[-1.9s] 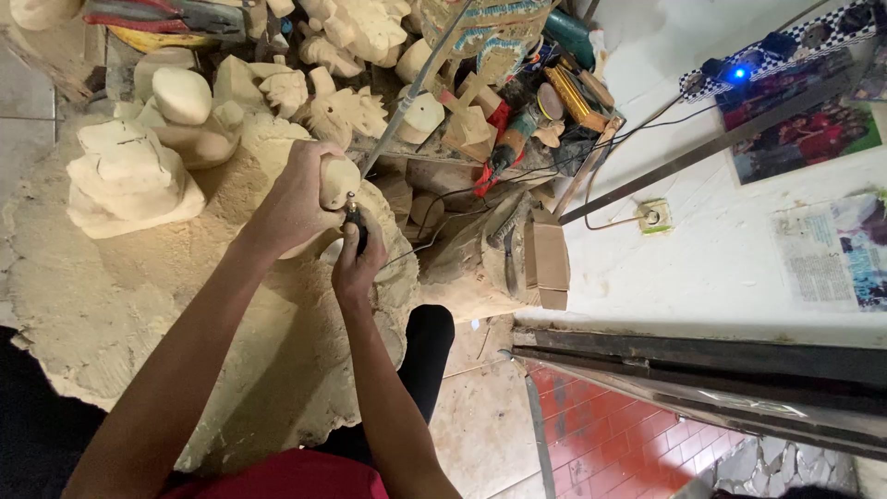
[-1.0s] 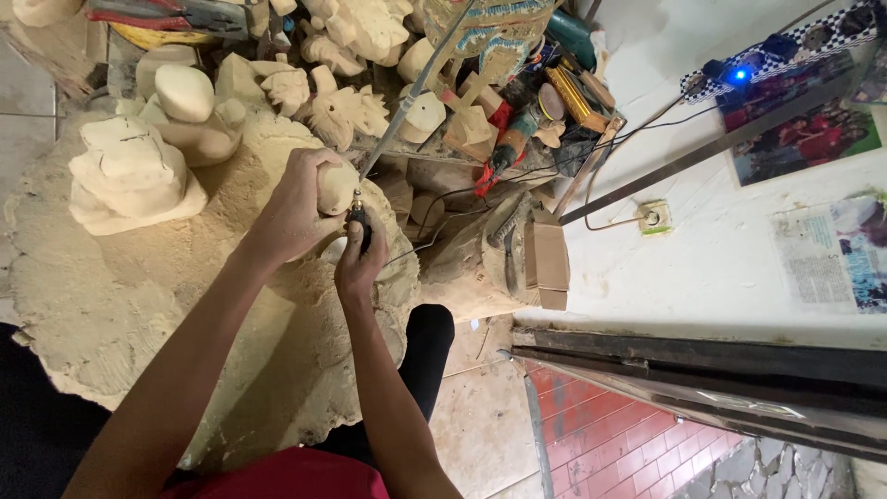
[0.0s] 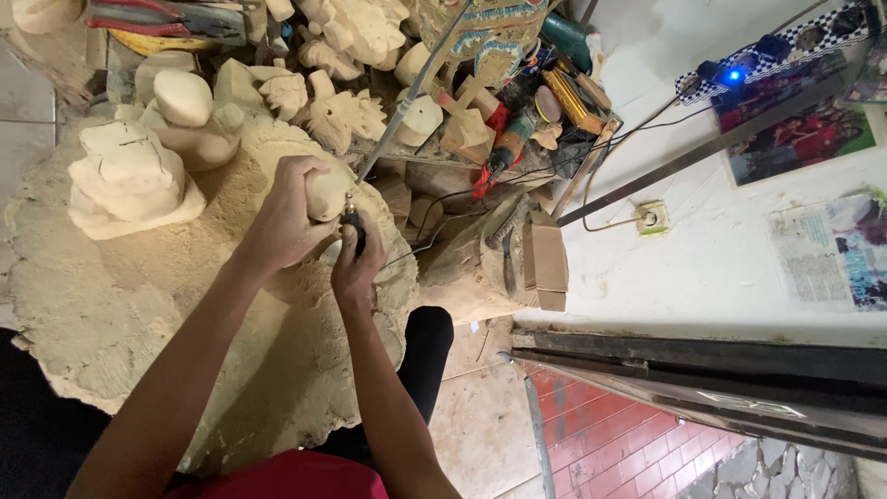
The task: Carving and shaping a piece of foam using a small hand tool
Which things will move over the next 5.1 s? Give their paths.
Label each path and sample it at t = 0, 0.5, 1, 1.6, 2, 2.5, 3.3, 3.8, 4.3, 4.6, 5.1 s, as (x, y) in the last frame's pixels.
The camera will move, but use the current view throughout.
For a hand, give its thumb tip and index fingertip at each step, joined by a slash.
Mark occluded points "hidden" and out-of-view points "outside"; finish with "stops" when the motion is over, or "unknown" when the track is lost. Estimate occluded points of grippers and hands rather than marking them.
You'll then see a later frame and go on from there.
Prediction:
pale foam figurine with rounded head: (324, 198) (288, 204) (304, 206) (306, 202) (305, 200) (309, 201) (301, 202) (300, 202) (303, 204) (300, 204) (302, 213)
small black rotary carving tool: (355, 229) (338, 234) (346, 231) (347, 228) (344, 226) (347, 226) (345, 232) (335, 239) (329, 245) (334, 244) (337, 248)
left hand: (335, 220)/(323, 169) (313, 227)/(280, 159) (327, 232)/(308, 167) (331, 224)/(309, 162) (330, 223)/(307, 157) (324, 219)/(308, 157) (317, 237)/(287, 154) (316, 234)/(293, 170) (318, 234)/(288, 175) (323, 234)/(275, 169) (319, 264)/(275, 182)
right hand: (349, 223)/(354, 209) (334, 229)/(336, 214) (344, 220)/(337, 217) (346, 217)/(339, 226) (343, 217)/(336, 223) (347, 215)/(339, 220) (338, 229)/(341, 219) (326, 236)/(334, 230) (318, 240)/(328, 230) (322, 236)/(335, 228) (330, 242)/(342, 237)

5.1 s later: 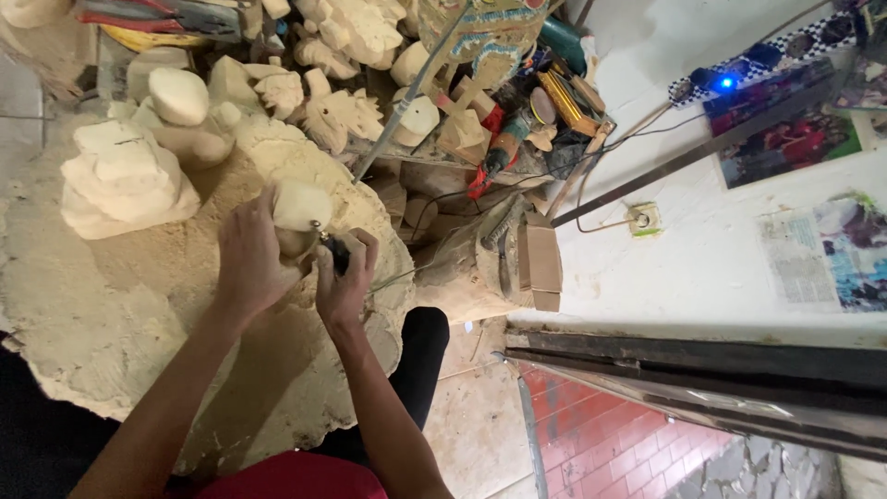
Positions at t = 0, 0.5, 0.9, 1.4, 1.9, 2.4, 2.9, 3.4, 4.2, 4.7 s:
pale foam figurine with rounded head: (298, 213) (303, 213) (313, 206) stops
small black rotary carving tool: (334, 249) (347, 252) (348, 245) (342, 242) (339, 244) (343, 241) stops
left hand: (315, 266)/(270, 182) (314, 244)/(315, 174) (333, 229)/(318, 169) (326, 226)/(313, 166) stops
right hand: (327, 243)/(338, 238) (341, 244)/(347, 238) (338, 238)/(351, 229) (339, 237)/(347, 226) (334, 242)/(344, 229) (339, 238)/(350, 225) stops

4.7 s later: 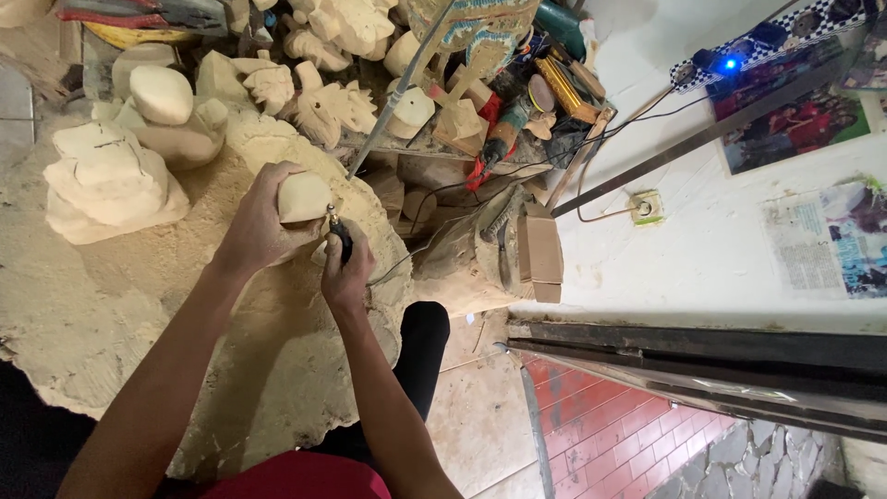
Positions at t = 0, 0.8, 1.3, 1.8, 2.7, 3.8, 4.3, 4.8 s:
small black rotary carving tool: (340, 237) (343, 230) (351, 232) (342, 228) (340, 224) (348, 220) stops
right hand: (336, 233)/(342, 223) (341, 225)/(344, 214) (350, 229)/(352, 215) (337, 224)/(337, 215) (338, 220)/(339, 214) (337, 210)/(346, 198) stops

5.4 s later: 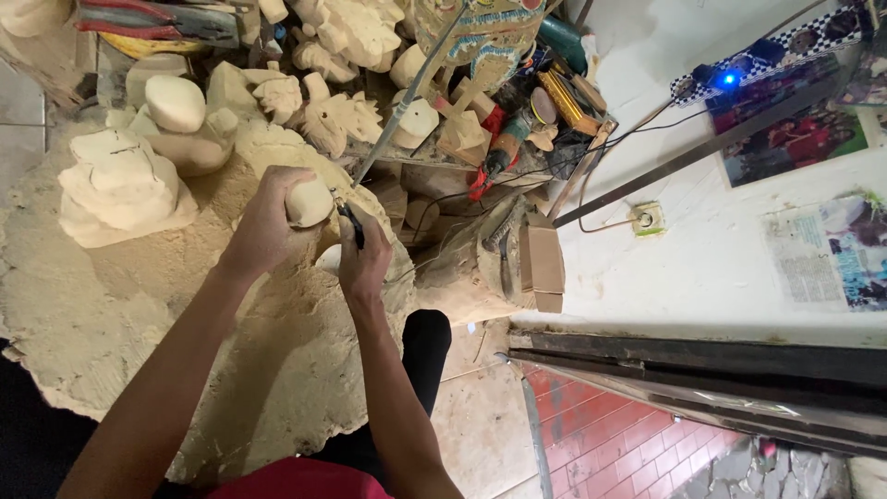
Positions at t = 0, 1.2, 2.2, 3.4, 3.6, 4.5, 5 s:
right hand: (342, 217)/(349, 205) (336, 233)/(337, 226) (338, 232)/(337, 227) (336, 230)/(335, 223) (342, 229)/(341, 223) (340, 218)/(348, 209) (342, 217)/(351, 207)

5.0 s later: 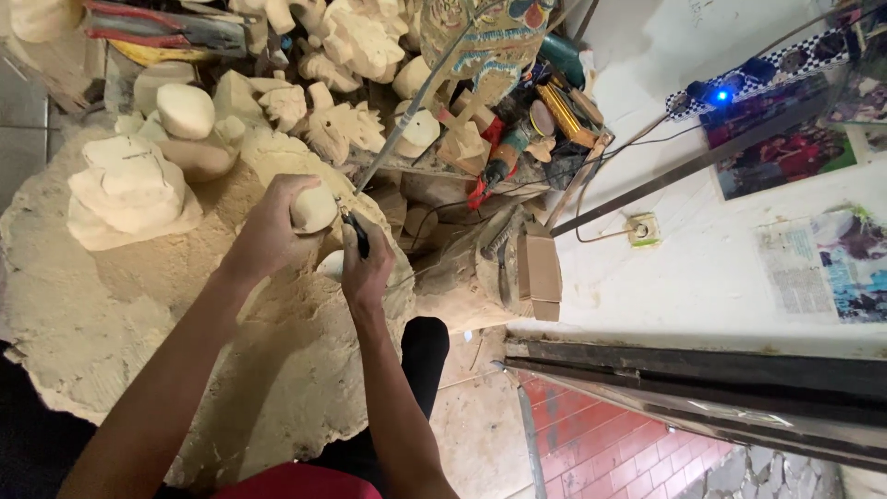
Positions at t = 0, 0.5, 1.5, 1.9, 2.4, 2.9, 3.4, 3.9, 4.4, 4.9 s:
pale foam figurine with rounded head: (312, 212) (313, 212) (312, 213) (313, 212) (312, 213) (311, 212) (311, 232) (300, 235) stops
small black rotary carving tool: (358, 234) (360, 233) (359, 235) (347, 244) (343, 248) (340, 250) (356, 255) (346, 254) (348, 244) (347, 246)
left hand: (329, 233)/(315, 178) (327, 233)/(316, 181) (329, 233)/(315, 178) (326, 234)/(314, 182) (322, 237)/(313, 177) (325, 245)/(302, 173) (335, 257)/(327, 187) (328, 246)/(316, 187) stops
right hand: (346, 222)/(355, 213) (348, 220)/(356, 211) (351, 220)/(354, 216) (341, 241)/(345, 232) (339, 246)/(345, 236) (332, 254)/(347, 231) (346, 255)/(360, 240) (345, 255)/(349, 238) (343, 246)/(350, 227) (344, 245)/(350, 229)

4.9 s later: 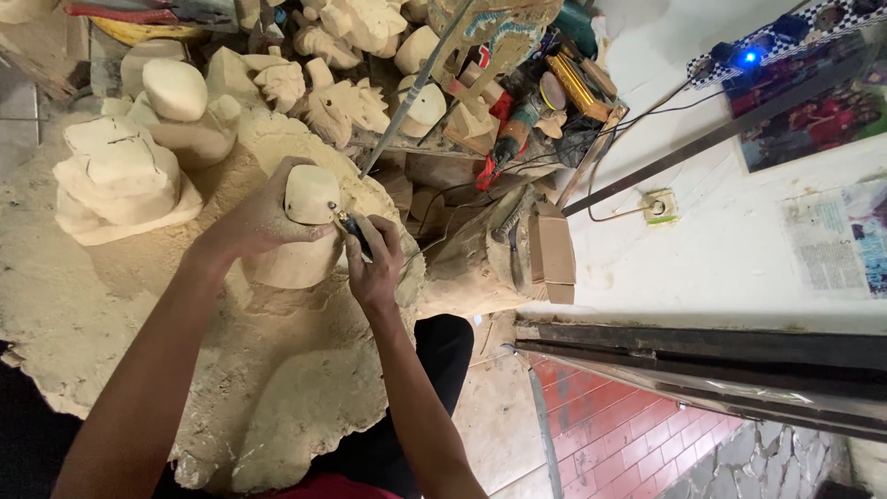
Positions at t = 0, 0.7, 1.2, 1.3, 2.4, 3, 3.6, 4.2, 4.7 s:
small black rotary carving tool: (355, 233) (356, 231) (357, 238) (357, 232) (350, 219) (343, 216) (340, 217) (350, 211) (350, 209)
left hand: (335, 235)/(318, 169) (333, 234)/(316, 166) (328, 245)/(310, 160) (324, 239)/(307, 155) (323, 236)/(303, 142) (321, 236)/(303, 139) stops
right hand: (352, 232)/(357, 215) (352, 232)/(359, 215) (353, 236)/(357, 218) (354, 230)/(359, 214) (356, 226)/(356, 213) (347, 219)/(348, 212) (345, 223)/(346, 213) (354, 218)/(354, 204) (358, 214)/(356, 200)

